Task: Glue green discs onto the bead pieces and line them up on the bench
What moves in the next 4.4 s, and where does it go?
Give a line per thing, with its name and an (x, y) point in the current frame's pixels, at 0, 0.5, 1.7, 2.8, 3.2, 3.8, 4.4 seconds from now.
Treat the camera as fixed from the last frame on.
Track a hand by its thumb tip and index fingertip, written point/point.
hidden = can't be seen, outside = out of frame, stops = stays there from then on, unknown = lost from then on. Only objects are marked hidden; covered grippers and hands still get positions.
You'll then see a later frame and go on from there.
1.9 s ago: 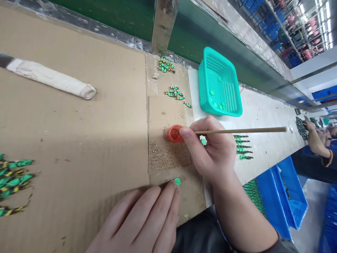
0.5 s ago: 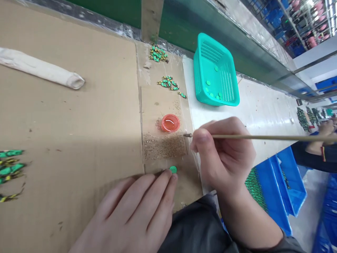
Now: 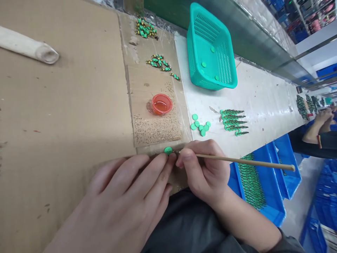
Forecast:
thin wooden glue applicator stick: (232, 160) (230, 158) (221, 78) (205, 87) (261, 127) (231, 156) (242, 150)
left hand: (162, 193)/(169, 176) (162, 195)/(168, 177) (169, 187)/(171, 160) (168, 184)/(170, 160) (164, 188)/(170, 160) (163, 190)/(170, 163) (165, 186)/(170, 162)
right hand: (181, 152)/(185, 164) (177, 152)/(182, 163) (167, 88)/(175, 111) (160, 91)/(170, 113) (187, 121)/(191, 136) (177, 154)/(184, 165) (190, 148)/(194, 158)

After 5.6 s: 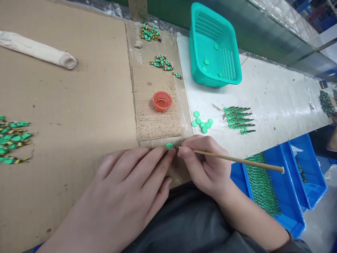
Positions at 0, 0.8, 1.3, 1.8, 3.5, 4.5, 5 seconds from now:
thin wooden glue applicator stick: (227, 157) (227, 154) (233, 137) (239, 144) (226, 147) (235, 165) (230, 145)
green and gold bead piece: hidden hidden hidden hidden (97, 178) (202, 179) (171, 151)
left hand: (167, 176)/(169, 156) (167, 176)/(169, 154) (166, 174)/(172, 154) (166, 178)/(172, 163) (98, 184)/(82, 179) (227, 192)/(189, 169) (169, 148)/(167, 147)
right hand: (180, 149)/(182, 159) (178, 149)/(183, 156) (196, 136)/(197, 147) (206, 147)/(204, 155) (217, 150)/(240, 142) (236, 234)/(204, 191) (217, 147)/(212, 160)

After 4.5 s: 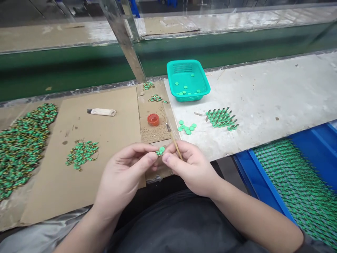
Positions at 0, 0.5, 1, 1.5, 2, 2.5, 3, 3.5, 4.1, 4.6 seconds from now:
thin wooden glue applicator stick: (175, 143) (190, 136) (191, 134) (191, 134) (191, 132) (192, 133) (183, 129) (175, 126) (181, 129) (178, 132)
left hand: (164, 155)/(158, 152) (155, 145)/(156, 146) (161, 147)/(162, 147) (162, 149)/(163, 150) (163, 148)/(165, 149) (164, 149)/(164, 148) (162, 148)/(164, 148) (161, 148)/(163, 148) (159, 148)/(160, 146) (159, 151)/(159, 152)
right hand: (150, 161)/(165, 163) (179, 138)/(181, 149) (179, 144)/(178, 152) (177, 147)/(177, 154) (176, 147)/(175, 153) (170, 147)/(174, 154) (162, 145)/(169, 154) (160, 143)/(167, 151) (162, 145)/(173, 155) (159, 147)/(169, 156)

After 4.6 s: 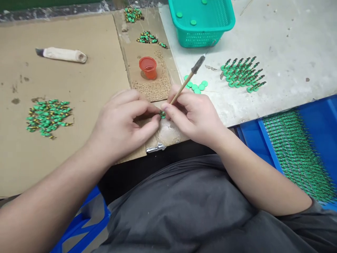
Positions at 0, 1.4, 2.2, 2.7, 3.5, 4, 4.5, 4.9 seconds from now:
thin wooden glue applicator stick: (185, 84) (190, 77) (186, 90) (187, 90) (218, 85) (213, 94) (208, 101) (213, 103)
green disc: (163, 116) (163, 115) (164, 116) (162, 116) (164, 116) (163, 120) (147, 140) (166, 124)
green and gold bead piece: (161, 113) (161, 112) (161, 114) (161, 114) (161, 113) (159, 113) hidden (153, 106)
left hand: (157, 114)/(157, 116) (158, 113)/(160, 117) (158, 113)/(156, 121) (158, 115)/(154, 123) (158, 115)/(162, 116) (163, 111)/(159, 117) unknown
right hand: (157, 105)/(171, 120) (160, 102)/(176, 115) (158, 111)/(166, 119) (156, 110)/(167, 120) (184, 99)/(193, 110) (185, 105)/(191, 116) (185, 106)/(190, 121) (188, 111)/(191, 126)

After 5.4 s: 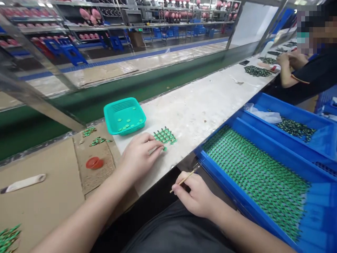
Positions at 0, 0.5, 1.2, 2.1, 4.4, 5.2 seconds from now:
thin wooden glue applicator stick: (185, 179) (194, 171) (178, 170) (130, 173) (105, 164) (113, 179)
green disc: hidden hidden (133, 160) (117, 192) hidden (121, 194)
left hand: (161, 146)/(163, 148) (167, 141)/(168, 143) (133, 163)/(136, 160) (114, 196)/(115, 197) unknown
right hand: (172, 186)/(175, 196) (182, 176)/(184, 186) (180, 186)/(182, 195) (123, 176)/(122, 187) (99, 174)/(95, 180) (109, 187)/(101, 188)

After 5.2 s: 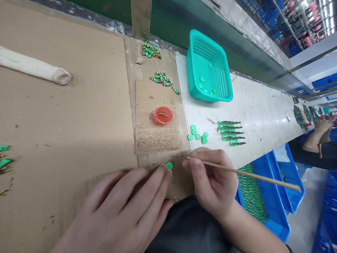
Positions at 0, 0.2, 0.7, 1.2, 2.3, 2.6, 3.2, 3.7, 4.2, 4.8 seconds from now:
thin wooden glue applicator stick: (240, 172) (239, 208) (233, 199) (217, 210) (201, 103) (210, 104) (233, 188) (228, 187) (230, 187) (227, 198)
left hand: (159, 205)/(173, 186) (163, 212)/(173, 191) (159, 214)/(170, 194) (157, 215)/(169, 191) (167, 196)/(170, 174) (168, 196)/(171, 175) (161, 212)/(171, 192) (160, 212)/(169, 194) (155, 211)/(169, 194) (149, 210)/(169, 194)
right hand: (190, 162)/(190, 163) (186, 181)/(182, 182) (182, 178)/(180, 181) (177, 180)/(175, 187) (165, 109)/(165, 123) (168, 107)/(168, 122) (184, 175)/(182, 184) (178, 176)/(179, 183) (180, 175)/(181, 182) (179, 181)/(175, 181)

